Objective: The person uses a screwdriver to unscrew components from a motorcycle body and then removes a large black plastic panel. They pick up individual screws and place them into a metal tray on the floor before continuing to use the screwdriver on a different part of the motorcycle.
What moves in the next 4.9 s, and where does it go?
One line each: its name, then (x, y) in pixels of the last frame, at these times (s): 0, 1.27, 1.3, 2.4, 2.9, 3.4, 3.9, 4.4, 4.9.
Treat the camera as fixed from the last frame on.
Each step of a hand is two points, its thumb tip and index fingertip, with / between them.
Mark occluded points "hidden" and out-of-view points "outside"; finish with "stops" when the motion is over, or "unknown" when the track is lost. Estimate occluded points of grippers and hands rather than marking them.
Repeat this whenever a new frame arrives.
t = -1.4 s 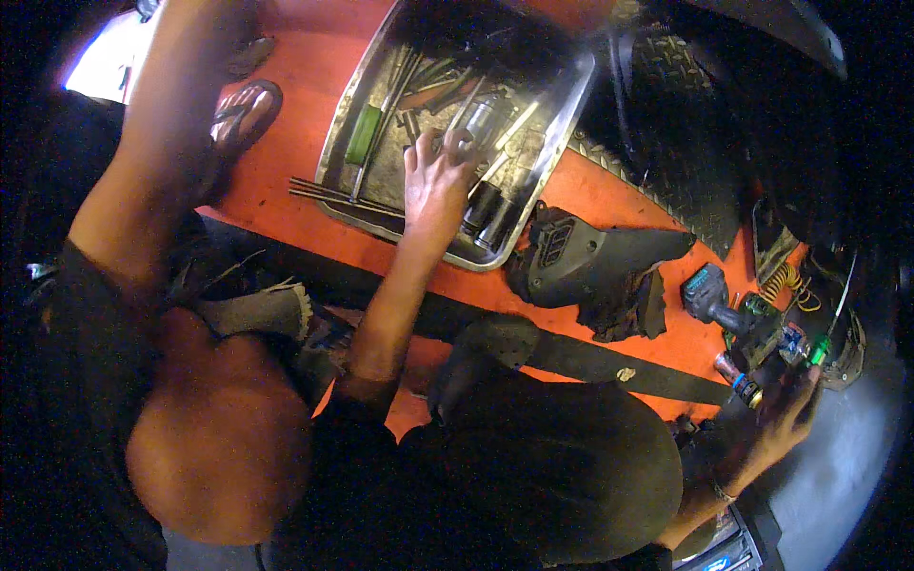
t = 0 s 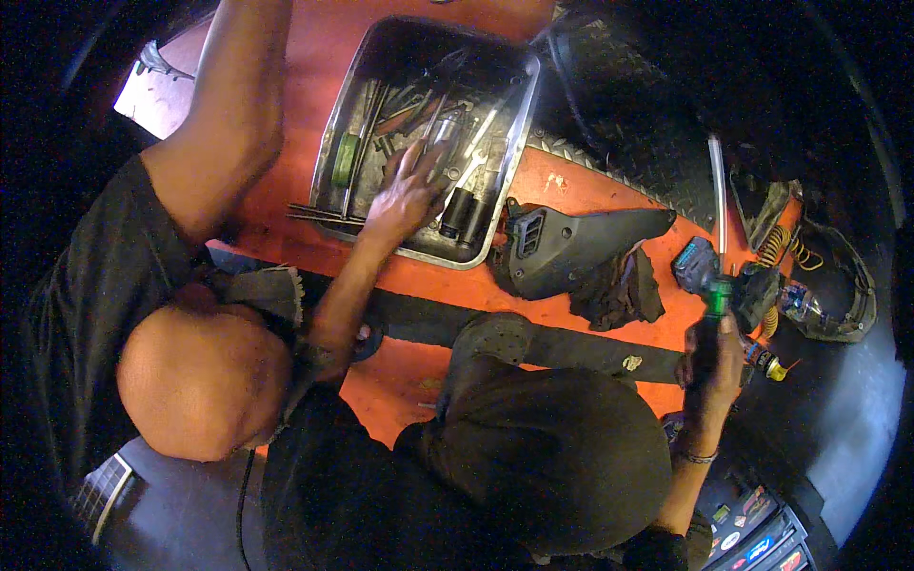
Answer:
green-handled screwdriver: (718, 283) (547, 303) (547, 303) (784, 225) (786, 231) (781, 218) (761, 198) (726, 151) (706, 158)
left hand: (442, 201)/(446, 181) (451, 181)/(476, 180) (452, 181)/(477, 181) (805, 100)/(792, 103) (801, 100)/(776, 89) (786, 90)/(762, 71) (707, 218)/(642, 197) (705, 249)/(661, 212) (723, 267)/(683, 235)
right hand: (731, 317)/(706, 322) (557, 340)/(566, 313) (558, 340)/(567, 313) (803, 280)/(757, 257) (803, 275)/(767, 264) (800, 275)/(766, 232) (763, 225)/(732, 219) (762, 139)/(730, 112) (705, 100)/(688, 84)

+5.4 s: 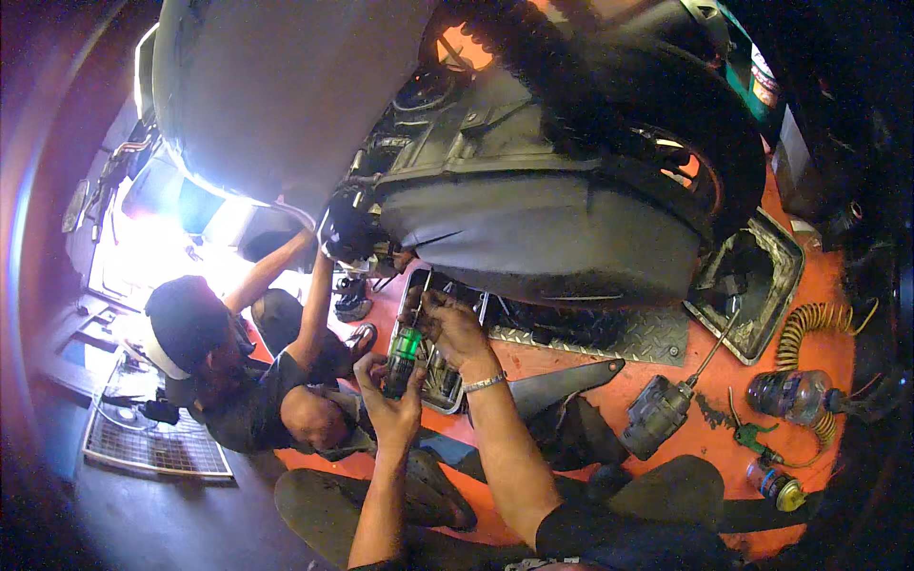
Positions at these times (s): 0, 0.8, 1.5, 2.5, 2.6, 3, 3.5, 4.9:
left hand: (389, 365)/(391, 361) (398, 363)/(407, 365) (390, 384)/(376, 346) (403, 356)/(394, 338) (380, 353)/(398, 345) (390, 361)/(402, 353) (398, 366)/(417, 355) (414, 359)/(405, 351)
right hand: (425, 295)/(413, 294) (428, 286)/(426, 275) (416, 277)/(408, 269) (411, 261)/(415, 271) (412, 263)/(418, 271) (408, 258)/(409, 265) (417, 254)/(412, 251) (445, 253)/(438, 263)

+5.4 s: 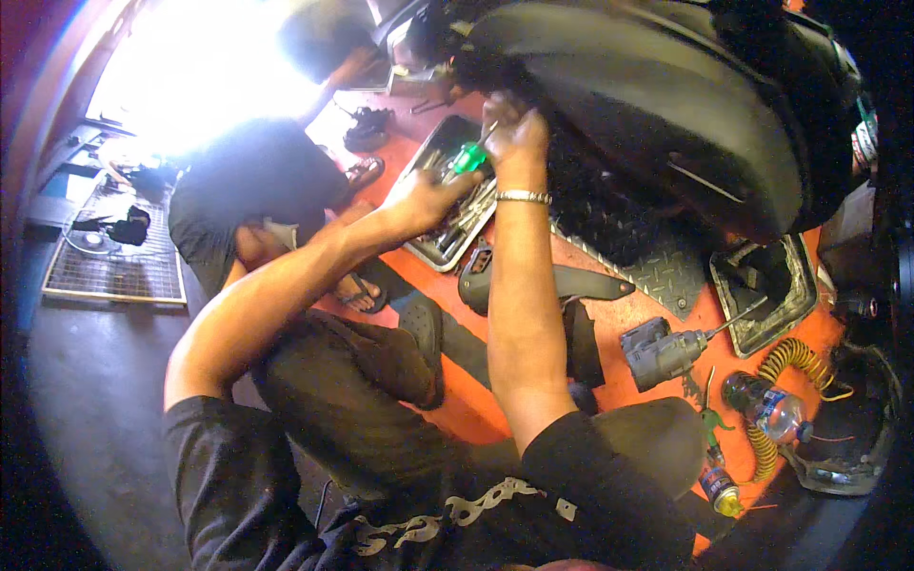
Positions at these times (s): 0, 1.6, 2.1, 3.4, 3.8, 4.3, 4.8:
green-handled screwdriver: (474, 151) hidden (490, 317) (499, 336) (498, 331) (499, 341) (492, 328)
left hand: (474, 181)/(458, 195) (464, 240)/(456, 231) (452, 193)/(446, 176) (443, 238)/(439, 219) (454, 261)/(444, 242) (467, 272)/(465, 248) (455, 261)/(458, 251)

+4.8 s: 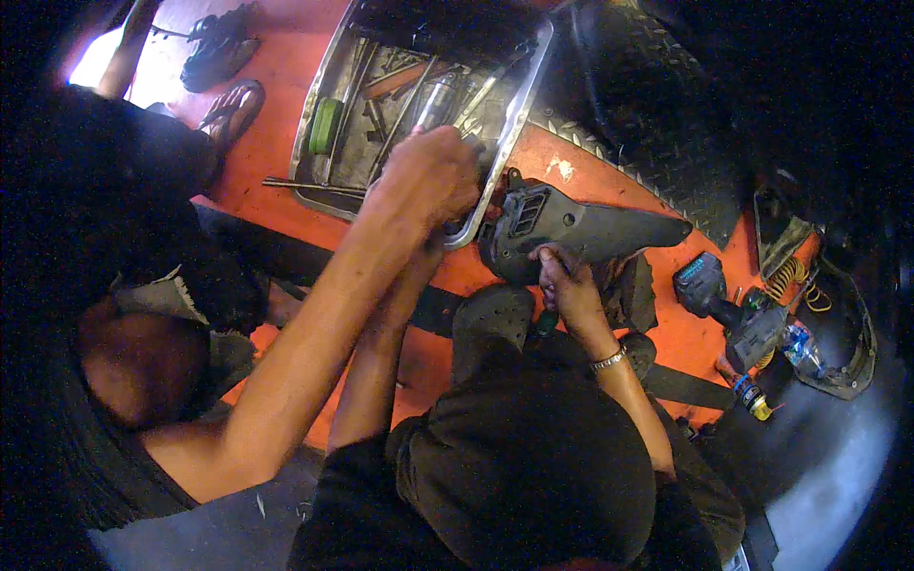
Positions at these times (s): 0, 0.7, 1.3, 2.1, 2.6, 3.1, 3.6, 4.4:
green-handled screwdriver: (550, 310) (553, 306) (557, 309) (553, 313) (573, 312) (563, 305) (572, 257) (553, 260)
small dark screw: hidden hidden hidden hidden hidden hidden (558, 192) (527, 213)
left hand: (457, 217)/(450, 196) (434, 197)/(427, 196) (464, 164)/(456, 165) (488, 134)/(494, 110) (472, 84)/(501, 65) (510, 77)/(489, 65) (553, 198)/(554, 188) (525, 223)/(531, 218)
right hand: (545, 255)/(532, 263) (543, 249)/(534, 254) (552, 254)/(542, 257) (541, 261)/(541, 257) (559, 269)/(556, 267) (608, 249)/(566, 244) (568, 226)/(560, 205) (537, 247)/(527, 244)

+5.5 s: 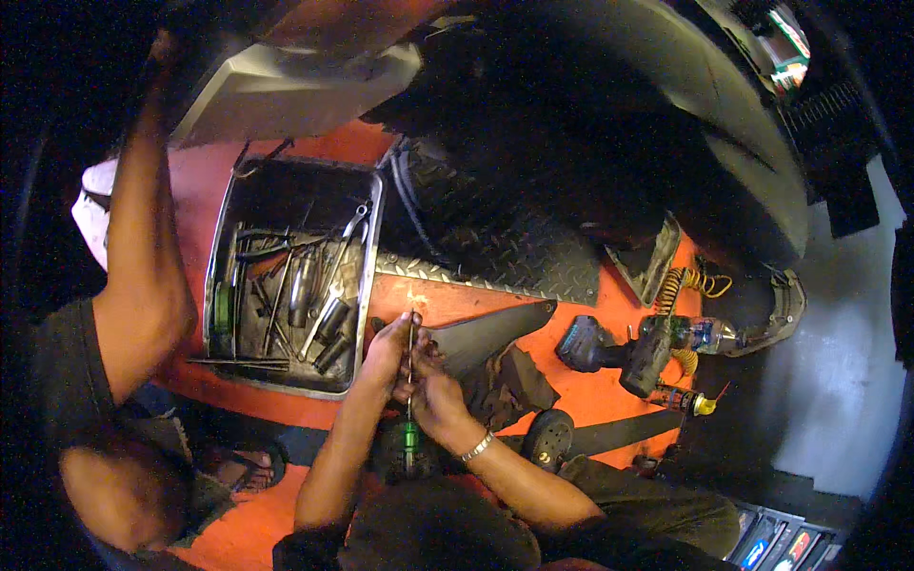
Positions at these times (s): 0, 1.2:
green-handled screwdriver: (410, 423) (467, 287)
small dark screw: (414, 313) (450, 36)
left hand: (405, 311)/(418, 324) (428, 64)/(480, 54)
right hand: (419, 353)/(413, 357) (505, 326)/(427, 332)

